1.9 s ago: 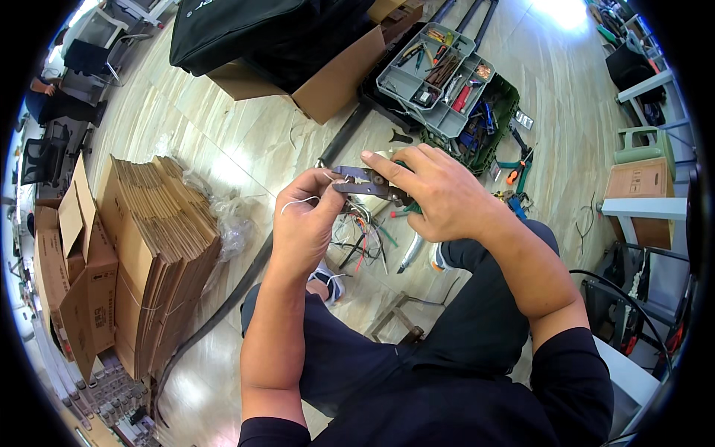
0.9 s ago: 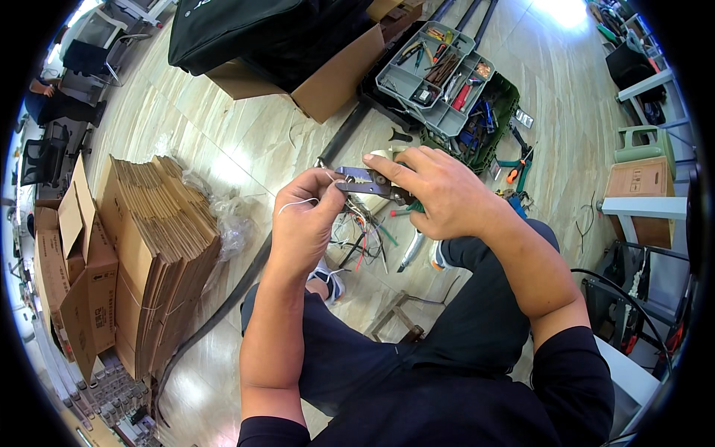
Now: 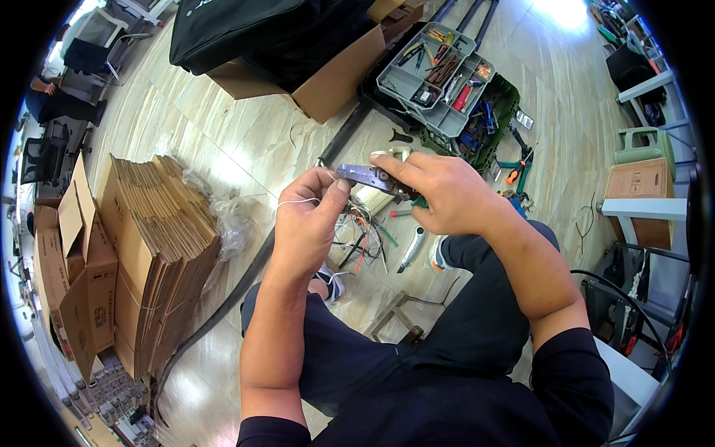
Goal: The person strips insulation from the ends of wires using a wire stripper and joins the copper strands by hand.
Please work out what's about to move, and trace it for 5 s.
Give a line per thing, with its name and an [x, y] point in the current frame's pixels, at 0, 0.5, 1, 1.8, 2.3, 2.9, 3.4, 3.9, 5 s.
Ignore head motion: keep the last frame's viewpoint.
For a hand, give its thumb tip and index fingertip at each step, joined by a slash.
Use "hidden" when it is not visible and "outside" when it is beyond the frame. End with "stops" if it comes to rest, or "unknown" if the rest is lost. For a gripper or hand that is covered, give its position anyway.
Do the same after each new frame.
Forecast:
green-handled wire stripper: [382, 180] [438, 138] [401, 155] [386, 181] [410, 138] [350, 194] [362, 175] [362, 175] [372, 157]
bunch of thin white wires: [318, 198] [311, 191] [314, 192] [320, 212] [319, 184] [290, 187] [273, 174] [299, 183] [327, 193]
left hand: [348, 179]/[346, 186] [324, 175]/[335, 176] [328, 176]/[337, 173] [353, 191]/[357, 192] [333, 177]/[339, 162] [268, 151]/[276, 137] [288, 149]/[293, 137] [327, 167]/[326, 164] [338, 179]/[328, 171]
right hand: [422, 205]/[379, 158] [444, 159]/[423, 102] [424, 184]/[391, 130] [419, 202]/[375, 158] [404, 177]/[394, 136] [341, 235]/[340, 218] [368, 209]/[361, 167] [381, 204]/[363, 155] [400, 161]/[382, 123]

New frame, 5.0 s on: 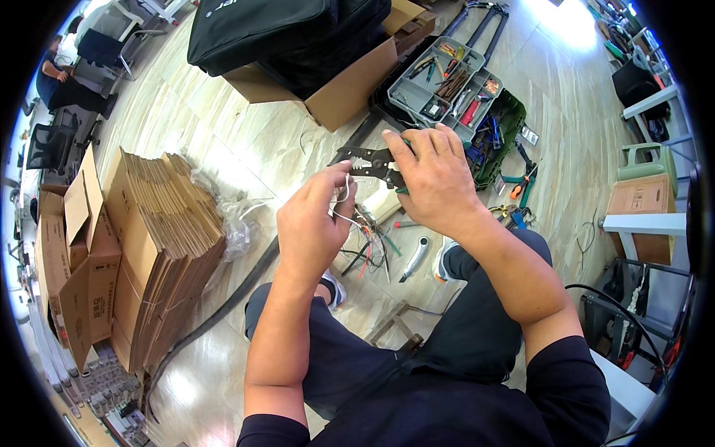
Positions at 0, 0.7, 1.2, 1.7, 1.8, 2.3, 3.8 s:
green-handled wire stripper: [383, 167] [383, 170] [376, 181] [377, 181] [377, 181] [377, 182] [372, 180]
bunch of thin white wires: [340, 199] [315, 194] [322, 183] [323, 182] [322, 182] [321, 183] [316, 183]
left hand: [351, 186]/[342, 177] [331, 177]/[325, 175] [333, 171]/[338, 172] [333, 171]/[338, 171] [333, 171]/[337, 172] [334, 169]/[337, 171] [327, 172]/[331, 176]
right hand: [410, 171]/[394, 135] [408, 182]/[394, 139] [394, 206]/[377, 151] unknown

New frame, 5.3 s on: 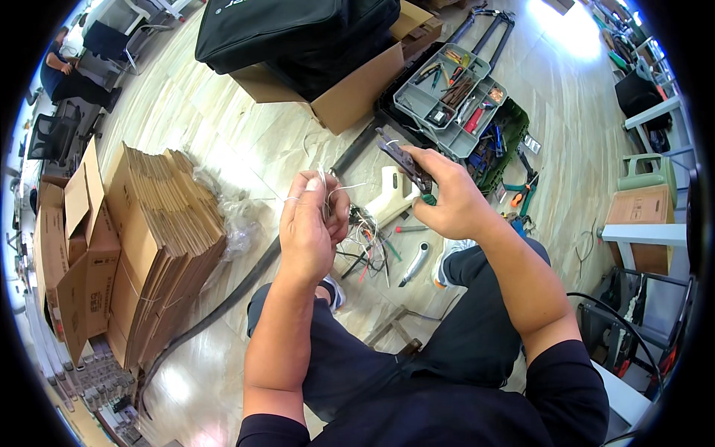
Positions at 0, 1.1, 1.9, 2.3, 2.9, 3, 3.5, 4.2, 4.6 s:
green-handled wire stripper: [409, 167] [394, 185] [407, 154] [415, 153] [392, 191] stops
bunch of thin white wires: [322, 192] [335, 191] [372, 211] [368, 212] [349, 190] [350, 191] [348, 192] [343, 193] [342, 193]
left hand: [318, 181]/[332, 178] [342, 182]/[356, 186] [390, 207]/[385, 215] [385, 204]/[376, 203] [356, 191]/[354, 190] [358, 189]/[355, 191] [356, 187]/[354, 191] stops
right hand: [421, 196]/[404, 148] [411, 218]/[386, 157] [393, 196]/[387, 167] [397, 192]/[394, 165] [413, 220]/[388, 174] stops

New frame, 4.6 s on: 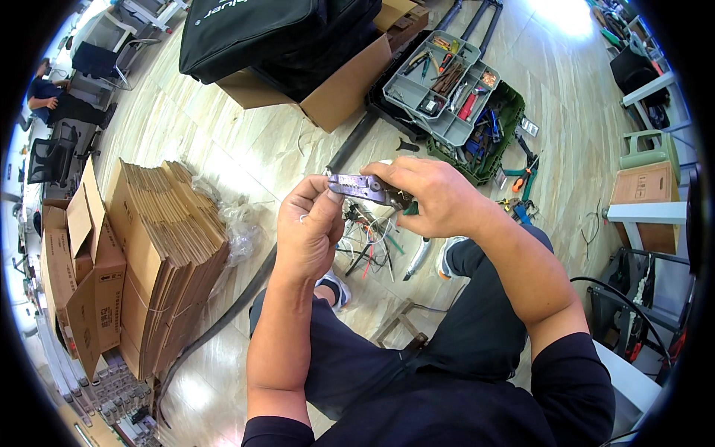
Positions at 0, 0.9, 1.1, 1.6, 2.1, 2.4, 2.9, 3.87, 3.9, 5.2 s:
green-handled wire stripper: [374, 190] [414, 147] [388, 178] [376, 191] [379, 195] [378, 196] [376, 198] [455, 113] [441, 122] [379, 187]
bunch of thin white wires: [326, 194] [320, 194] [325, 197] [332, 204] [336, 204] [335, 205] [333, 207] [314, 192] [315, 185] [330, 182]
left hand: [335, 188]/[336, 189] [323, 190]/[330, 190] [329, 192]/[340, 192] [338, 196]/[348, 201] [342, 197]/[350, 204] [344, 195]/[349, 204] [340, 200]/[350, 203] [310, 177]/[327, 181] [312, 175]/[328, 178] [337, 177]/[341, 179]
right hand: [403, 216]/[370, 173] [420, 174]/[395, 126] [409, 203]/[378, 160] [397, 219]/[364, 173] [401, 219]/[367, 173] [401, 221]/[366, 175] [399, 223]/[364, 180] [446, 139]/[433, 94] [440, 147]/[424, 101] [400, 212]/[373, 165]

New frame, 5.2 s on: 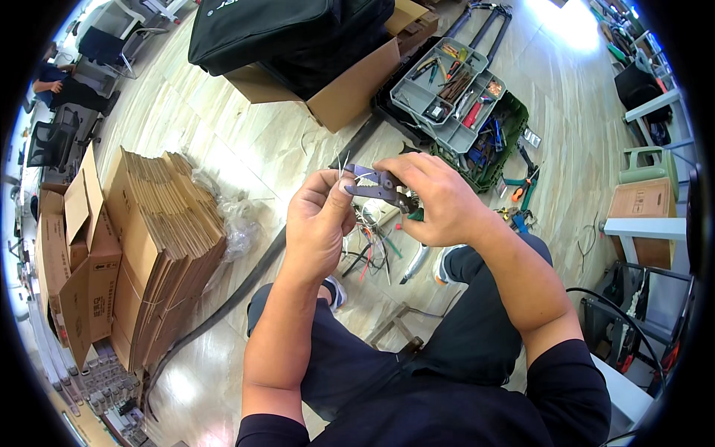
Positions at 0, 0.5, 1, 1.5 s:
bunch of thin white wires: [340, 181] [336, 185] [332, 184] [324, 183]

